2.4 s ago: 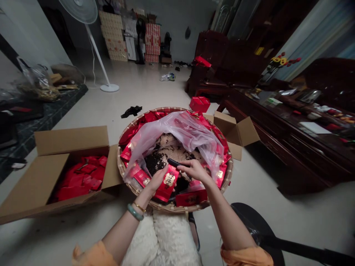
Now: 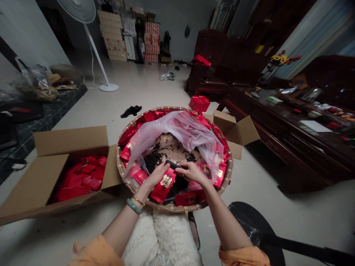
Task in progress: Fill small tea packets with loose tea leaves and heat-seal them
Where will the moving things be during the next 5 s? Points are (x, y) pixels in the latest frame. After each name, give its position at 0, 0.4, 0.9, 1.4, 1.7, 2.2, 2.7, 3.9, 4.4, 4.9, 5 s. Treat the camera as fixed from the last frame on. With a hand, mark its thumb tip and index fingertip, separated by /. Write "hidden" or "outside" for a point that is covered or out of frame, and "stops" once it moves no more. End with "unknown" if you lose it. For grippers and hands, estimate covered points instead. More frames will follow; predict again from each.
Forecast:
red tea packet with gold label: (164, 185) (163, 184) (165, 185) (168, 182) (198, 134) hidden hidden hidden hidden hidden hidden
red tea packet with gold label: (139, 176) (139, 176) (139, 176) (139, 176) (139, 176) (148, 186) (155, 184) (162, 185) (156, 188) (151, 181) (154, 179)
black corded handheld heat sealer: (179, 167) (188, 164) (191, 168) stops
left hand: (171, 164)/(172, 167) (171, 165)/(171, 164) (171, 165)/(171, 166) (166, 161)/(168, 162) (155, 161)/(155, 156) (145, 176)/(146, 166) (151, 171)/(152, 155) (161, 177)/(169, 164) (160, 175)/(163, 164) (172, 169)/(182, 164) (171, 166)/(181, 160)
right hand: (175, 170)/(175, 172) (183, 166)/(188, 164) (172, 166)/(172, 166) (176, 167)/(177, 168) (210, 146)/(212, 147) (190, 148)/(190, 147) (156, 180)/(155, 168) (162, 178)/(163, 173) (163, 173)/(162, 173) unknown

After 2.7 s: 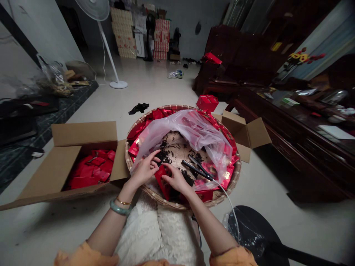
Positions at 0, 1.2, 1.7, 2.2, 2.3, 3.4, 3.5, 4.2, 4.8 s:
red tea packet with gold label: (163, 180) (171, 181) (168, 183) (165, 175) (165, 175) (173, 166) (173, 166) (170, 169) (156, 165)
left hand: (158, 167)/(159, 151) (167, 174)/(177, 162) (168, 171)/(171, 161) (180, 167)/(191, 163) (179, 163)/(190, 158) (169, 172)/(172, 159) (168, 172)/(171, 159) (166, 174)/(172, 161) (161, 171)/(155, 166)
right hand: (163, 177)/(161, 165) (169, 174)/(170, 170) (171, 170)/(170, 170) unknown

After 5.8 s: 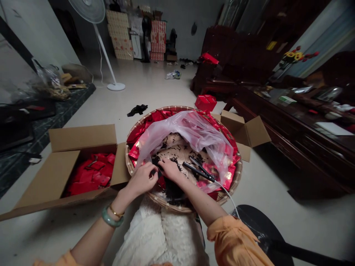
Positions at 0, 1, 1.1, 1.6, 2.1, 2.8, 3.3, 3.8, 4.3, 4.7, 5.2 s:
red tea packet with gold label: (160, 180) (165, 180) (165, 180) (166, 180) (167, 181) (167, 182) (166, 181) stops
handful of dark loose tea leaves: hidden (182, 164) (183, 162) (187, 158) (187, 158) (176, 163) (173, 166) (171, 168) hidden hidden hidden
left hand: (156, 172)/(158, 173) (162, 172)/(165, 172) (162, 173)/(165, 174) (164, 174)/(165, 176) (165, 170)/(166, 175) (168, 175)/(170, 177) (167, 174)/(168, 175) (165, 174)/(167, 173) (166, 175)/(164, 176) (164, 177)/(163, 177) (161, 181)/(164, 181)
right hand: (158, 170)/(159, 166) (188, 157)/(185, 157) (188, 156)/(185, 156) (192, 146)/(190, 151) (195, 150)/(188, 150) (186, 150)/(176, 154) (183, 150)/(170, 158) (180, 154)/(168, 158) (176, 160)/(167, 161) (180, 164)/(177, 158) (172, 171)/(170, 159)

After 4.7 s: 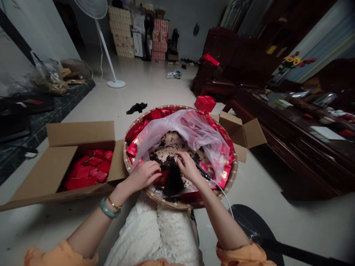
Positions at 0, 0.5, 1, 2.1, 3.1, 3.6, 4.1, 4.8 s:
red tea packet with gold label: (161, 178) (161, 180) (163, 179) (163, 176) (166, 174) (166, 171) (168, 173) (166, 177)
left hand: (161, 173)/(160, 173) (158, 177)/(160, 178) (161, 178)/(164, 178) (163, 172)/(167, 173) (165, 173)/(163, 173) (164, 171)/(162, 173) (165, 174)/(168, 172) (168, 161)/(164, 163)
right hand: (177, 162)/(174, 156) (169, 169)/(167, 157) (171, 162)/(170, 160) (168, 164)/(161, 160) (170, 174)/(174, 170) (170, 165)/(172, 168) (168, 172)/(166, 166) (173, 158)/(172, 157)

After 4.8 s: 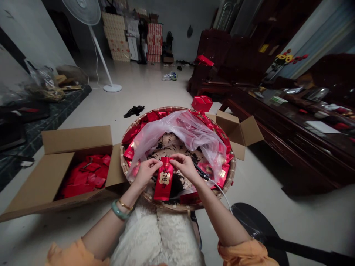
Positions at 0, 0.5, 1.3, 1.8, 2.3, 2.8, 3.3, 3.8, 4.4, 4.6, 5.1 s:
red tea packet with gold label: (164, 180) (164, 180) (169, 172) (166, 176) (166, 176) (161, 176) (162, 182) (165, 185) (169, 186) (168, 186) (166, 179)
black corded handheld heat sealer: (199, 171) (199, 171) (199, 171) (199, 171) (199, 171) (199, 171) (199, 171) (199, 171) (199, 171) (199, 171) (192, 166)
left hand: (165, 163)/(162, 165) (173, 177)/(170, 174) (168, 167)/(172, 169) (170, 173)/(171, 171) (169, 174)/(168, 170) (161, 168)/(165, 165) (167, 171)/(171, 170) (177, 185)/(173, 178) (178, 191)/(175, 183) (179, 184)/(175, 182) (175, 181)/(171, 178)
right hand: (169, 160)/(169, 159) (167, 162)/(167, 159) (166, 178)/(168, 177) (167, 184)/(165, 183) (169, 182)/(168, 180) (175, 164)/(173, 162) (165, 170)/(170, 173) (170, 169)/(173, 173) (165, 162)/(173, 167) (167, 160)/(173, 167) (189, 170)/(192, 160)

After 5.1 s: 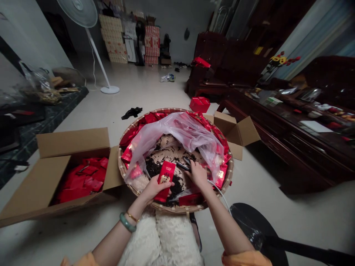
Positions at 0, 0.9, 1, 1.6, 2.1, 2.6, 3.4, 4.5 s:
black corded handheld heat sealer: (190, 168) (176, 169) (176, 169) (178, 168) (178, 169) (178, 169) (178, 170) (186, 165)
left hand: (173, 183)/(169, 180) (171, 180)/(171, 182) (164, 174)/(172, 184) (162, 174)/(174, 186) stops
right hand: (187, 171)/(191, 161) (173, 169)/(174, 174) (173, 169)/(174, 174) (175, 168)/(177, 174) (175, 169)/(176, 174) (175, 169)/(177, 175) (176, 170)/(176, 175) (182, 166)/(182, 164)

